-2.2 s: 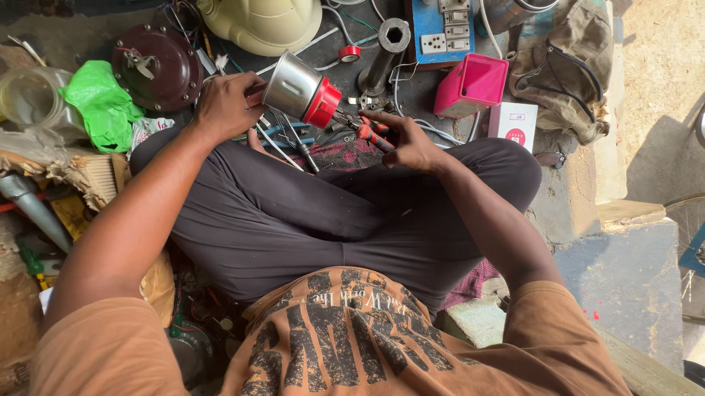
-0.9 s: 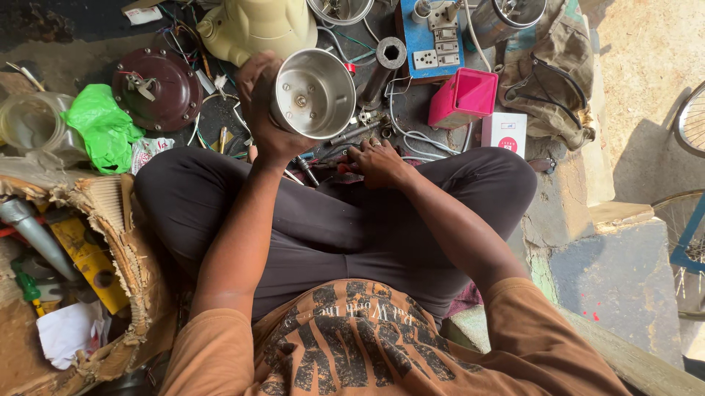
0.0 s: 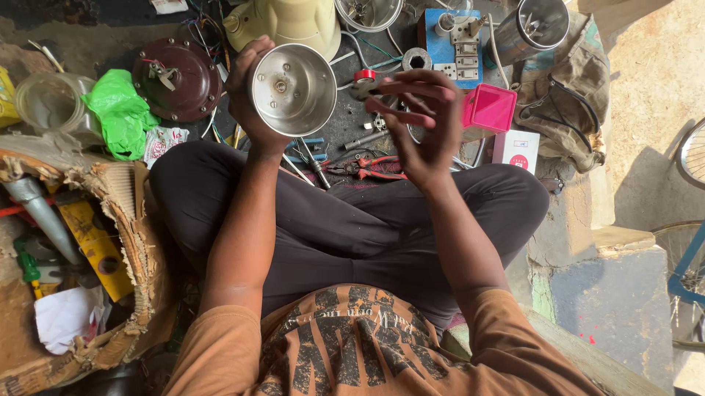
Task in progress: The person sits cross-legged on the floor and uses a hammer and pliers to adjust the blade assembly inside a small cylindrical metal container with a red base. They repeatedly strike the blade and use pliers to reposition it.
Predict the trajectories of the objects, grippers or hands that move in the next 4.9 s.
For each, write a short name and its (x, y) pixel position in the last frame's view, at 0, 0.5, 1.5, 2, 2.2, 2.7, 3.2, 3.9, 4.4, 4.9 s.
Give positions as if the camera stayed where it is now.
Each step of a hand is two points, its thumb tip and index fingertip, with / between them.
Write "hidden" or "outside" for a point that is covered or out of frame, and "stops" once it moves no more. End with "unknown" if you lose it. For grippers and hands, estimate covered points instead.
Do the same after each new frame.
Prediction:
steel mixer jar with red base: (292, 90) (335, 177) (297, 205) (313, 230) (312, 232) (313, 221) (262, 215) (282, 235) (295, 249) (302, 267)
large pink-handled pliers: (403, 105) (398, 251) (290, 258) (314, 296) (342, 294) (362, 296) (311, 289) (330, 318) stops
thick steel punch rod: (365, 140) (365, 140) (365, 140) (365, 140) (365, 140) (365, 140) (365, 140) (304, 247) (300, 270) (327, 295)
left hand: (307, 82)/(256, 56) (330, 159)/(309, 152) (297, 198)/(273, 191) (322, 225)/(294, 219) (321, 224)/(295, 219) (327, 229)/(296, 213) (265, 238)/(250, 200) (294, 230)/(268, 224) (298, 240)/(281, 238) (307, 257)/(287, 258)
right hand: (389, 128)/(425, 92) (393, 268)/(425, 241) (304, 260)/(324, 241) (321, 281)/(342, 262) (345, 305)/(367, 286) (361, 314)/(390, 297) (301, 275)/(295, 261) (310, 223)/(311, 216) (307, 265)/(313, 265) (318, 306)/(329, 311)

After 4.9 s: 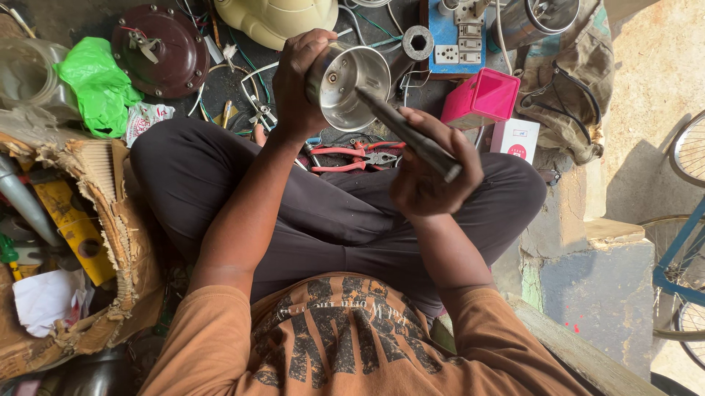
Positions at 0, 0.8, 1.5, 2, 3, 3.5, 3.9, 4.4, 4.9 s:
steel mixer jar with red base: (348, 87) (408, 111) (411, 133) (423, 117) (443, 84) (446, 82) (446, 74) (456, 63) (393, 60)
thick steel punch rod: (408, 133) (523, 185) (521, 214) (536, 183) (599, 109) (594, 87) (608, 103) (628, 25) (579, 133)
left hand: (355, 76)/(322, 41) (411, 97)/(390, 68) (404, 110)/(393, 94) (419, 96)/(405, 75) (428, 60)/(423, 40) (423, 53)/(423, 38) (441, 56)/(431, 30) (437, 34)/(442, 15) (387, 68)/(405, 51)
right hand: (402, 138)/(445, 124) (470, 170)/(507, 168) (435, 161)/(461, 155) (461, 159)/(492, 155) (473, 123)/(509, 113) (474, 115)/(512, 105) (505, 121)/(547, 114) (480, 77)/(516, 52) (513, 129)/(571, 115)

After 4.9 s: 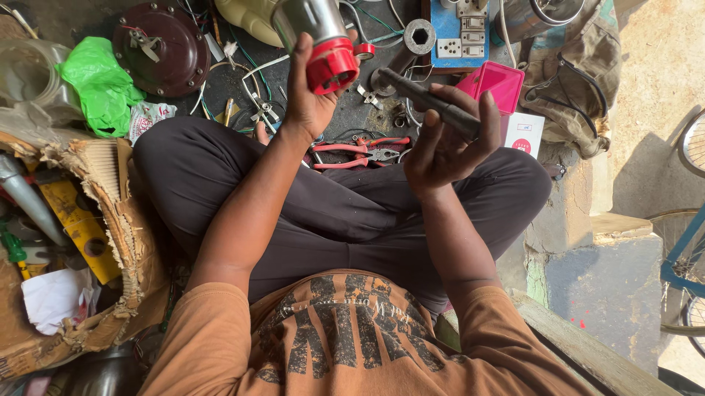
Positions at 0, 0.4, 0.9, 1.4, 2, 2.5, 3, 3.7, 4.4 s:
steel mixer jar with red base: (316, 40) (312, 60) (314, 71) (311, 75) (343, 110) (352, 109) (346, 110) (344, 103) (347, 102)
thick steel punch rod: (431, 103) (350, 133) (345, 124) (346, 138) (427, 187) (387, 172) (361, 132) (351, 123) (404, 158)
left hand: (301, 46)/(336, 32) (278, 51)/(324, 49) (285, 65)/(331, 66) (278, 72)/(324, 69) (349, 98)/(316, 67) (354, 94)/(327, 65) (349, 98)/(320, 76) (353, 100)/(322, 69) (353, 100)/(324, 66)
right hand: (430, 113)/(480, 96) (358, 153)/(375, 163) (338, 154)/(333, 155) (357, 151)/(356, 154) (432, 204)/(487, 220) (385, 169)/(427, 196) (372, 145)/(403, 153) (362, 131)/(391, 137) (402, 165)/(445, 175)

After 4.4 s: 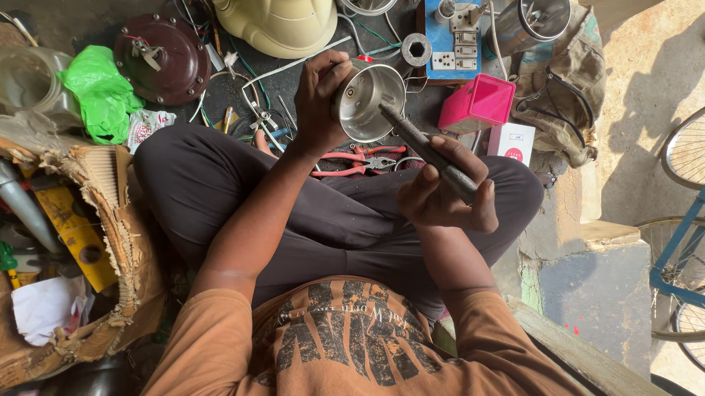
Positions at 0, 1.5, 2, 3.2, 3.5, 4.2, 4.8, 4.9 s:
steel mixer jar with red base: (369, 101) (304, 80) (299, 84) (339, 106) (339, 106) (345, 102) (337, 99) (338, 104)
thick steel punch rod: (430, 153) (336, 139) (348, 168) (354, 114) (350, 114) (353, 112) (347, 115) (348, 111)
left hand: (373, 100)/(351, 65) (276, 70)/(327, 71) (269, 71)/(320, 73) (357, 111)/(318, 77) (354, 108)/(317, 79) (355, 103)/(316, 72) stops
right hand: (425, 161)/(471, 169) (342, 158)/(357, 163) (352, 183)/(371, 200) (362, 119)/(377, 109) (353, 119)/(367, 107) (354, 114)/(361, 102) (348, 118)/(360, 105) (350, 119)/(359, 107)

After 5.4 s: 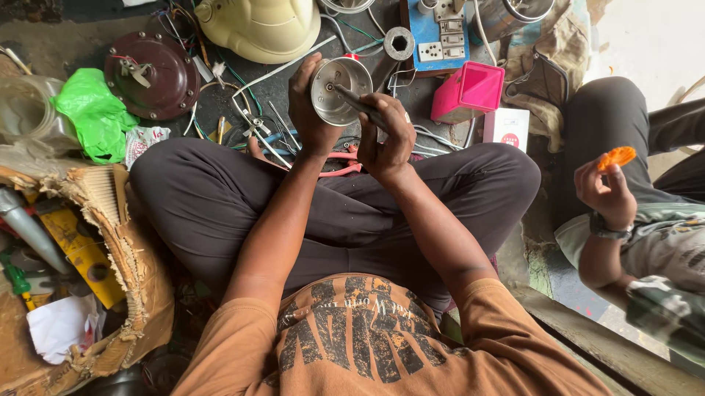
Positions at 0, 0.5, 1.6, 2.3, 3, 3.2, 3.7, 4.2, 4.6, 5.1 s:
steel mixer jar with red base: (340, 91) (343, 86) (334, 75) (296, 74) (280, 84) (275, 88) (304, 90) (340, 127) (339, 129) (348, 130)
thick steel punch rod: (362, 108) (356, 102) (380, 99) (346, 134) (329, 143) (328, 142) (326, 141) (403, 192) (373, 171) (369, 153)
left hand: (362, 95)/(312, 64) (357, 91)/(311, 61) (361, 94)/(314, 54) (263, 64)/(307, 59) (248, 93)/(303, 77) (236, 87)/(292, 68) (273, 87)/(329, 87) (350, 120)/(313, 96) (349, 120)/(308, 99) (352, 118)/(319, 101)
right hand: (358, 108)/(372, 96) (354, 101)/(365, 89) (379, 99)/(397, 88) (351, 148)/(365, 152) (318, 141)/(320, 128) (317, 154)/(311, 138) (330, 150)/(339, 145) (395, 187)/(412, 180) (379, 182)/(395, 180) (372, 154)/(385, 156)

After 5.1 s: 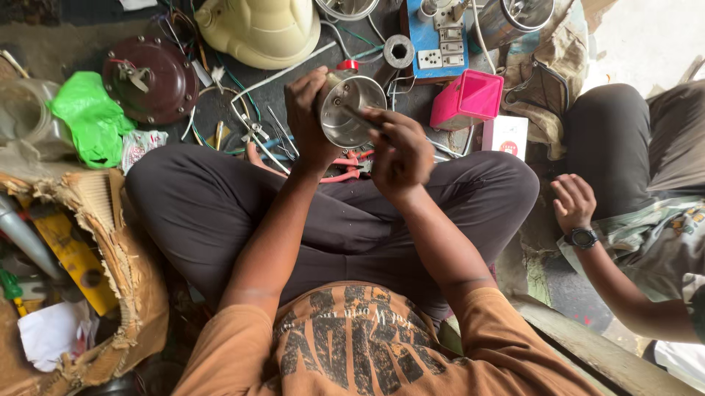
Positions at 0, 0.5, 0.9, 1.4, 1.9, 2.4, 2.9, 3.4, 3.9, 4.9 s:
steel mixer jar with red base: (351, 109) (357, 112) (362, 114) (361, 114) (362, 119) (368, 114) (361, 104) (327, 102) (279, 97) (290, 101)
thick steel punch rod: (374, 128) (383, 136) (371, 127) (372, 126) (374, 128) (376, 121) (398, 126) (442, 116) hidden hidden
left hand: (355, 98)/(321, 76) (360, 103)/(329, 80) (362, 106)/(328, 83) (368, 110)/(336, 89) (376, 119)/(335, 92) (374, 111)/(345, 89) (374, 134)/(347, 78) (322, 128)/(322, 82) (304, 128)/(279, 86) (326, 131)/(262, 82)
right hand: (377, 130)/(391, 130) (391, 149)/(408, 146) (376, 130)/(391, 132) (380, 127)/(391, 129) (381, 129)/(393, 130) (378, 120)/(389, 122) (385, 130)/(391, 119) (452, 115)/(487, 93) (332, 161)/(317, 151) (303, 153)/(313, 136)

